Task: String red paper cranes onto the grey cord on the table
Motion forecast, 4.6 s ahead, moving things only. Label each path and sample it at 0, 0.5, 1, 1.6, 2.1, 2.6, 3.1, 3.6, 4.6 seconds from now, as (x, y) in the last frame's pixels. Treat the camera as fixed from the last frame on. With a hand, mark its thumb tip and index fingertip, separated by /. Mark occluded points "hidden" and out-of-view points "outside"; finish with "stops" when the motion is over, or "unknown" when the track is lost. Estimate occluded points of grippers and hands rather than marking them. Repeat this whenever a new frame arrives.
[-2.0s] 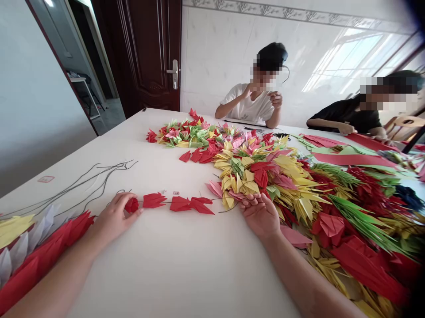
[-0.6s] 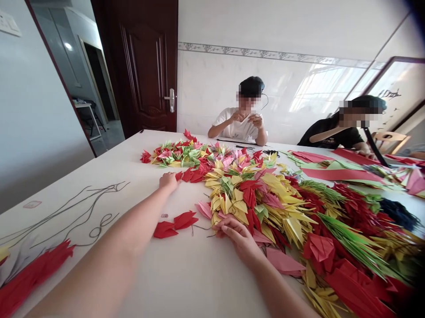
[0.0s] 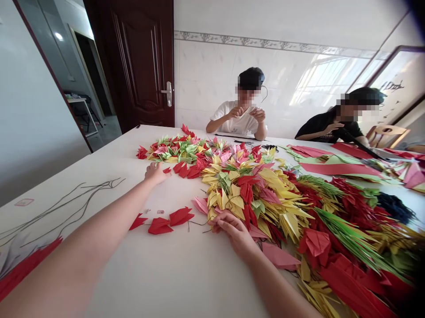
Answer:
grey cord strung with red paper cranes: (159, 225) (159, 225) (153, 228) (150, 221) (150, 221) (150, 221) (150, 221) (144, 229) (144, 225)
red paper crane: (167, 170) (156, 173) stops
small bunch of red paper cranes: (187, 170) (187, 170) (187, 170) (185, 171) (189, 175) (185, 175) (174, 182) stops
left hand: (173, 172)/(163, 163) (122, 243)/(128, 212) (146, 212)/(146, 197) (182, 175)/(176, 170) (190, 184)/(187, 173) (189, 180)/(185, 172) (185, 166)/(185, 161) (127, 236)/(126, 211) (121, 233)/(123, 225)

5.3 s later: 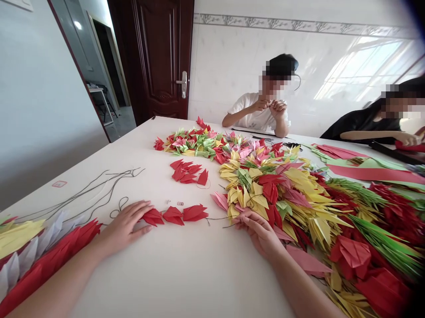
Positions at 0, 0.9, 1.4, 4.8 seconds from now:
strand of red paper cranes: (270, 186) (271, 187) (281, 192) hidden
right hand: (244, 217)/(241, 219) (262, 203)/(263, 200) (282, 205)/(287, 196) unknown

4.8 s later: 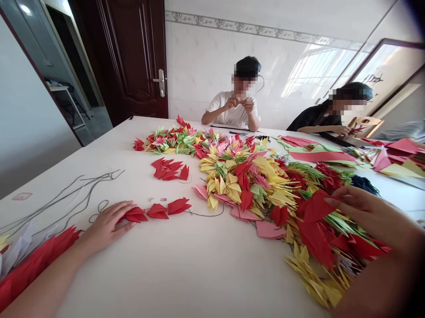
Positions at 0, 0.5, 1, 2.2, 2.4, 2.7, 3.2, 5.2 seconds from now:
strand of red paper cranes: hidden (301, 223) (301, 223) (331, 256) (330, 268) (330, 241) (338, 239) (314, 227)

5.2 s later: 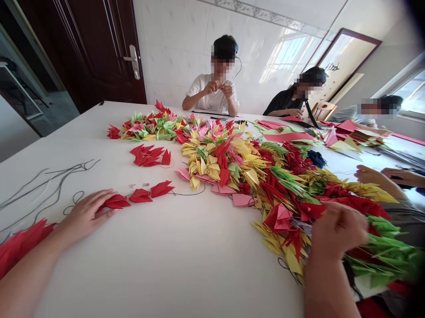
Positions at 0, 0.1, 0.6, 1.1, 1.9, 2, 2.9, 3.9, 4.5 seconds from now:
strand of yellow paper cranes: hidden (276, 245) (259, 253) (255, 238) (251, 220) stops
left hand: (114, 209)/(116, 194) (115, 209)/(116, 194) (114, 211)/(117, 195) (113, 210)/(113, 192) (112, 211)/(114, 197) (113, 211)/(114, 197) (113, 211)/(107, 189) (114, 212)/(118, 198) (115, 212)/(118, 198)

